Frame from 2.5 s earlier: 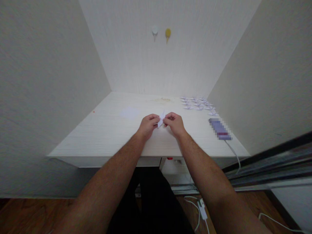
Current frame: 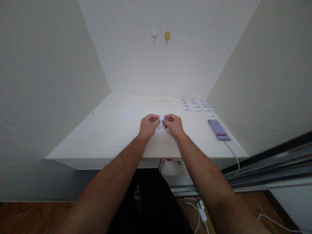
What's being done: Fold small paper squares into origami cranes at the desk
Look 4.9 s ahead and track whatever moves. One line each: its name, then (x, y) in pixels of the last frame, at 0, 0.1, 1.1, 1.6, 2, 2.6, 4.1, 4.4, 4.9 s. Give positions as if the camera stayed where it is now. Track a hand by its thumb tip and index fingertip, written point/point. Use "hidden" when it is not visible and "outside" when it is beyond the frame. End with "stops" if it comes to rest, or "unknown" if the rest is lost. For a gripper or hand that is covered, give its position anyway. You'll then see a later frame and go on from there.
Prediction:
left hand: (160, 121)/(160, 119) (161, 121)/(160, 119) (164, 122)/(162, 123) (164, 124)/(162, 124) (164, 123)/(161, 124) (165, 124)/(162, 124) (166, 123)/(162, 125) (165, 124)/(162, 124) (163, 122)/(160, 122)

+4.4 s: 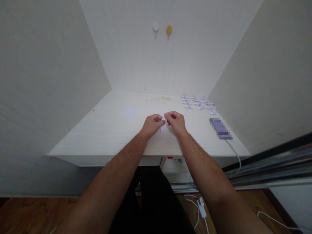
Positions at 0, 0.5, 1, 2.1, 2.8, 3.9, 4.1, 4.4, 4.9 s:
right hand: (165, 115)/(166, 117) (164, 117)/(165, 118) (163, 119)/(165, 120) (165, 117)/(168, 113) (163, 120)/(165, 119) (163, 119)/(165, 119) (163, 121)/(165, 119) stops

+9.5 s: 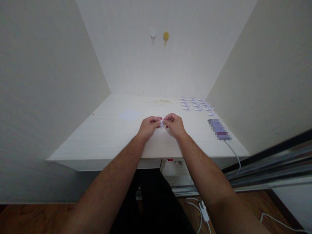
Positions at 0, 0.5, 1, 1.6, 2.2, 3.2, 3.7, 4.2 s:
left hand: (163, 122)/(161, 121) (162, 121)/(160, 119) (162, 121)/(160, 120) (160, 121)/(159, 119) (162, 122)/(161, 121) (159, 118)/(155, 116) (160, 120)/(158, 120) (160, 120)/(158, 118)

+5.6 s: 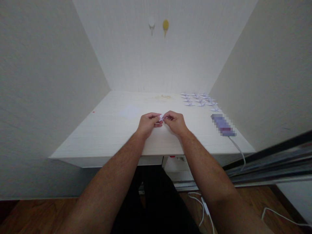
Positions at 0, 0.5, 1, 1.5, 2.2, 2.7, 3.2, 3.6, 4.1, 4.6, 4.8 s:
right hand: (164, 119)/(163, 119) (167, 118)/(163, 119) (164, 117)/(165, 115) (164, 116)/(166, 113) (166, 117)/(167, 113) (166, 114)/(167, 111) (164, 115)/(166, 113) (166, 116)/(166, 112) (166, 117)/(165, 116) stops

